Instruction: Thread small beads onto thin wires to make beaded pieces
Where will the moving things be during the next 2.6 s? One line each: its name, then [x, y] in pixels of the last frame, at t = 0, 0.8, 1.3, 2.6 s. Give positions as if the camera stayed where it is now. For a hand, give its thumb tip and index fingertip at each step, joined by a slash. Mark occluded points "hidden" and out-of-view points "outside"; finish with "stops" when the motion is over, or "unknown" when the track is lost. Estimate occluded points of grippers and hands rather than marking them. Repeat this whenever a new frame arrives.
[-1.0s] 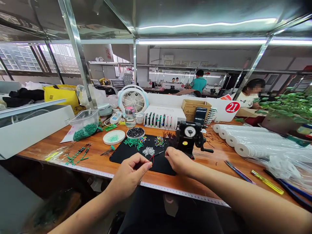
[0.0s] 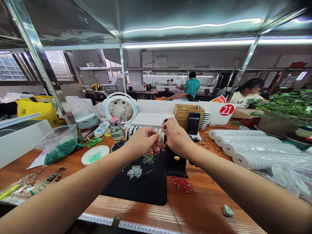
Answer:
thin line with a small red bead piece: [160, 136] [164, 145] [164, 145] hidden
left hand: [162, 135]/[160, 139] [163, 147]/[164, 151] [163, 148]/[165, 151] [155, 162]/[160, 157]
right hand: [166, 130]/[163, 131] [167, 129]/[163, 130] [168, 129]/[163, 130] [168, 140]/[166, 136]

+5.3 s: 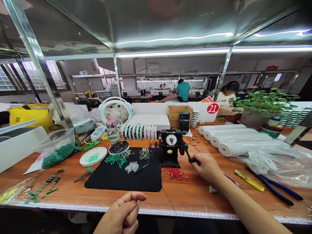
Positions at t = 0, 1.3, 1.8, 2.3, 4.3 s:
black crank handle of the winding machine: [193, 160] [188, 134] [189, 135] [188, 133] hidden
right hand: [193, 161]/[195, 164] [191, 135]/[189, 134] [190, 136]/[188, 137] [190, 137]/[188, 136] unknown

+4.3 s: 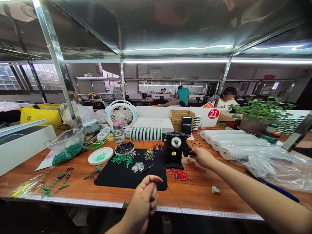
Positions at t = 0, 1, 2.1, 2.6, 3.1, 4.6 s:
small black cylindrical piece: hidden hidden [148, 200] [151, 220] [156, 212] outside
left hand: [157, 181]/[159, 182] [162, 183]/[164, 181] [125, 213]/[139, 214] outside/[123, 217] [96, 226]/[102, 229] outside

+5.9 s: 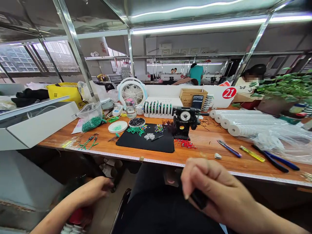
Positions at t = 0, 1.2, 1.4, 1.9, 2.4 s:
left hand: [108, 195]/[113, 188] [165, 151]/[168, 148] [167, 153]/[169, 151] [177, 184]/[178, 188] [172, 171]/[174, 173]
right hand: [189, 169]/[184, 194] [201, 129]/[196, 129] [207, 117]/[201, 109] [207, 114]/[201, 109] [202, 117]/[199, 114]

